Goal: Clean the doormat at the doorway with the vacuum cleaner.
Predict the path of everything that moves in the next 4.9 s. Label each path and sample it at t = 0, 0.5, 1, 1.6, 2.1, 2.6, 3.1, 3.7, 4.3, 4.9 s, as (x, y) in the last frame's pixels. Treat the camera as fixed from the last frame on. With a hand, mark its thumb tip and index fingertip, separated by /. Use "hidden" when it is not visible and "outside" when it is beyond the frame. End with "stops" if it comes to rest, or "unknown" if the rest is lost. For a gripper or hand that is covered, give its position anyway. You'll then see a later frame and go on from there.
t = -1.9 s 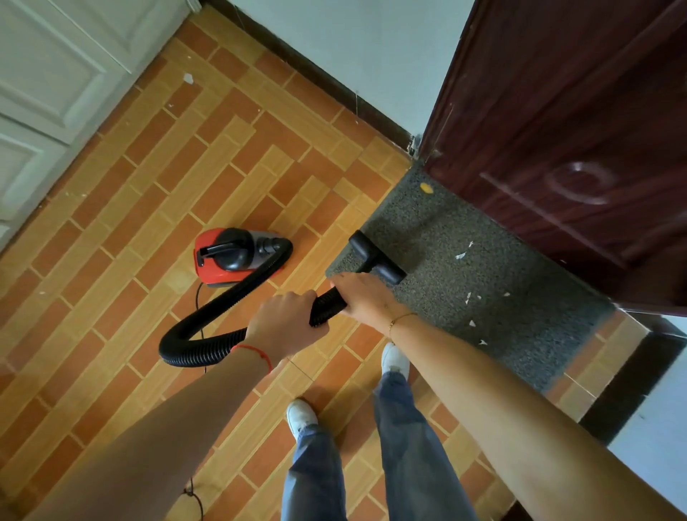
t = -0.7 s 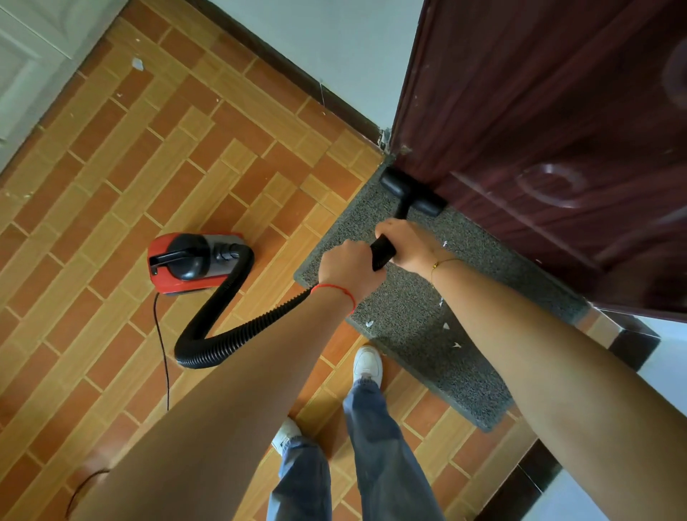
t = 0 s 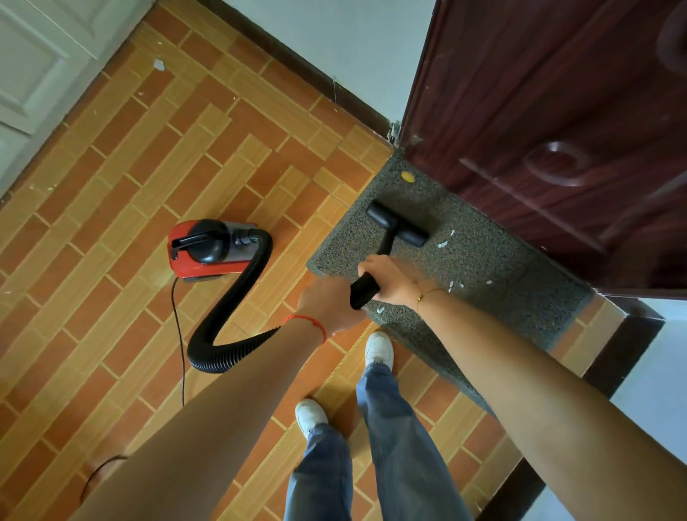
red and black vacuum cleaner with hose and wand: (364, 290) (300, 381) (287, 410) (374, 322) (429, 253) (403, 265) (347, 346) (295, 423) (325, 398) (416, 300)
left hand: (352, 308)/(346, 309) (286, 405)/(276, 401) (273, 435)/(265, 426) (366, 338)/(356, 335) (425, 267)/(414, 262) (398, 279)/(389, 275) (338, 365)/(327, 359) (279, 447)/(273, 433) (311, 419)/(303, 408) (411, 313)/(402, 308)
right hand: (372, 282)/(368, 280) (308, 371)/(311, 368) (299, 395)/(297, 395) (382, 310)/(378, 310) (432, 246)/(425, 244) (408, 257)/(403, 254) (355, 335)/(356, 333) (304, 412)/(308, 407) (339, 381)/(335, 376) (423, 289)/(418, 283)

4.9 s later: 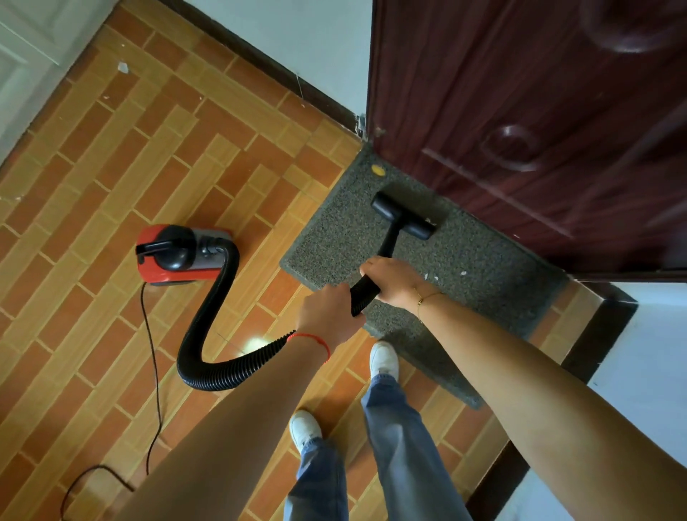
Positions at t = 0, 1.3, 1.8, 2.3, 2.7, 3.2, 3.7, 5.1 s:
red and black vacuum cleaner with hose and wand: (364, 293) (359, 310) (295, 376) (261, 400) (322, 364) (417, 290) (439, 274) (275, 434)
left hand: (355, 307)/(347, 301) (349, 324)/(340, 317) (280, 396)/(271, 389) (244, 422)/(237, 410) (309, 383)/(301, 367) (413, 303)/(400, 293) (437, 286)/(423, 279) (259, 459)/(249, 451)
right hand: (373, 281)/(368, 276) (367, 299)/(365, 295) (303, 363)/(306, 357) (272, 387)/(275, 381) (335, 350)/(331, 344) (427, 278)/(420, 275) (447, 262)/(440, 259) (288, 415)/(286, 409)

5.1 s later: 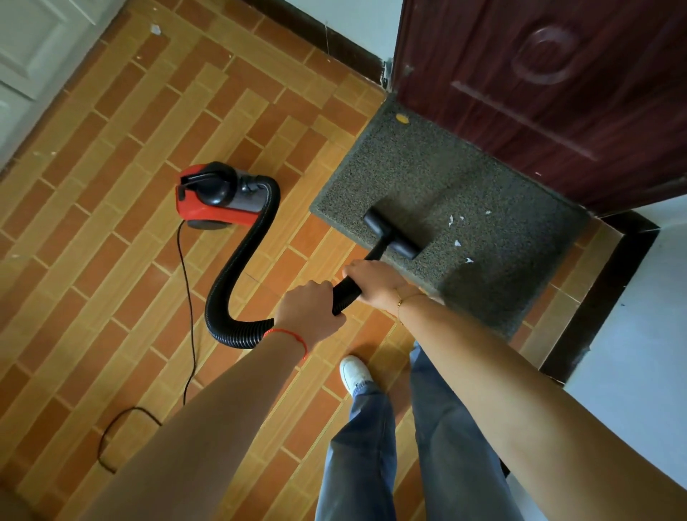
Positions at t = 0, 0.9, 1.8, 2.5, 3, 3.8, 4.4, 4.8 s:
red and black vacuum cleaner with hose and wand: (346, 293) (436, 178) (435, 159) (308, 259) (292, 272) (376, 140) (395, 90) (373, 119)
left hand: (336, 306)/(326, 300) (431, 184)/(424, 180) (433, 163)/(424, 162) (297, 271)/(289, 266) (279, 286)/(272, 279) (371, 145)/(361, 149) (391, 96)/(384, 96) (368, 122)/(360, 123)
right hand: (355, 282)/(351, 279) (440, 173)/(435, 172) (442, 154)/(436, 152) (320, 248)/(314, 246) (304, 263)/(296, 258) (381, 138)/(377, 138) (398, 90)/(397, 90) (378, 117)/(375, 119)

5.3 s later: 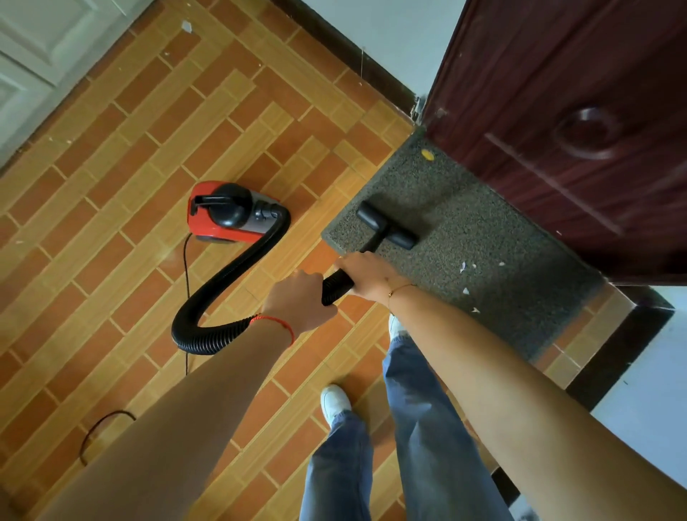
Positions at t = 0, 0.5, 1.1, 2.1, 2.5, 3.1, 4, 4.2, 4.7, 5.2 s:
red and black vacuum cleaner with hose and wand: (337, 286) (284, 357) (339, 353) (518, 269) (535, 259) (476, 330) (390, 412) (403, 409) (486, 377) (546, 323)
left hand: (329, 302)/(319, 295) (271, 378)/(263, 368) (327, 372)/(319, 363) (515, 280)/(502, 274) (536, 269)/(523, 263) (475, 346)/(462, 336) (382, 433)/(373, 415) (394, 430)/(386, 412) (481, 392)/(470, 380) (548, 335)/(535, 323)
right hand: (345, 277)/(346, 277) (298, 346)/(300, 343) (349, 342)/(352, 340) (521, 260)/(521, 260) (534, 252)/(537, 252) (476, 322)/(479, 322) (397, 399)/(402, 402) (409, 397)/(412, 398) (490, 364)/(490, 364) (551, 313)/(544, 307)

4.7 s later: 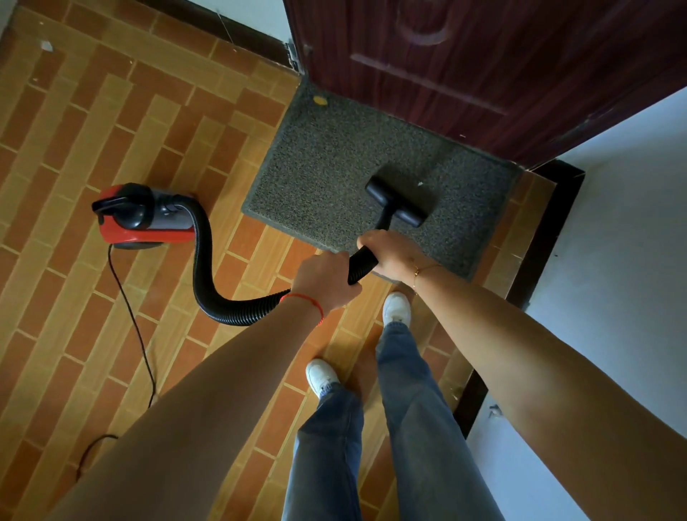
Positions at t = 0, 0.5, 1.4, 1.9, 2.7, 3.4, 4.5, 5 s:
red and black vacuum cleaner with hose and wand: (362, 264) (409, 198) (415, 183) (363, 257) (292, 353) (353, 292) (444, 177) (401, 243)
left hand: (353, 277)/(342, 270) (405, 205)/(394, 199) (413, 188)/(402, 180) (358, 268)/(345, 259) (279, 372)/(272, 357) (344, 306)/(334, 293) (446, 183)/(432, 172) (397, 252)/(385, 241)
right hand: (368, 254)/(368, 254) (416, 190)/(410, 186) (420, 176)/(417, 172) (367, 247)/(370, 247) (298, 342)/(303, 338) (358, 281)/(359, 278) (446, 175)/(446, 171) (403, 238)/(406, 234)

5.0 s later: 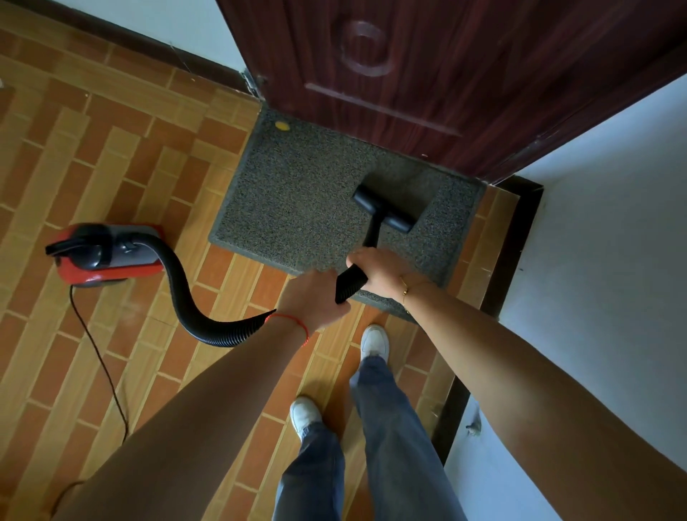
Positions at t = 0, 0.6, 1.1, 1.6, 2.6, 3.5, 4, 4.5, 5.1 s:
red and black vacuum cleaner with hose and wand: (350, 283) (278, 391) (273, 408) (346, 338) (431, 242) (366, 390) (336, 461) (341, 448) (369, 421)
left hand: (344, 295)/(332, 283) (265, 416)/(256, 402) (258, 432)/(251, 417) (337, 357)/(327, 343) (429, 256)/(419, 252) (360, 417)/(348, 403) (325, 491)/(316, 474) (332, 478)/(322, 464) (364, 447)/(352, 430)
right hand: (354, 276)/(357, 272) (287, 376)/(290, 376) (286, 392)/(287, 385) (355, 325)/(353, 326) (431, 237)/(431, 235) (370, 378)/(373, 376) (342, 442)/(347, 445) (349, 427)/(354, 427) (375, 402)/(380, 402)

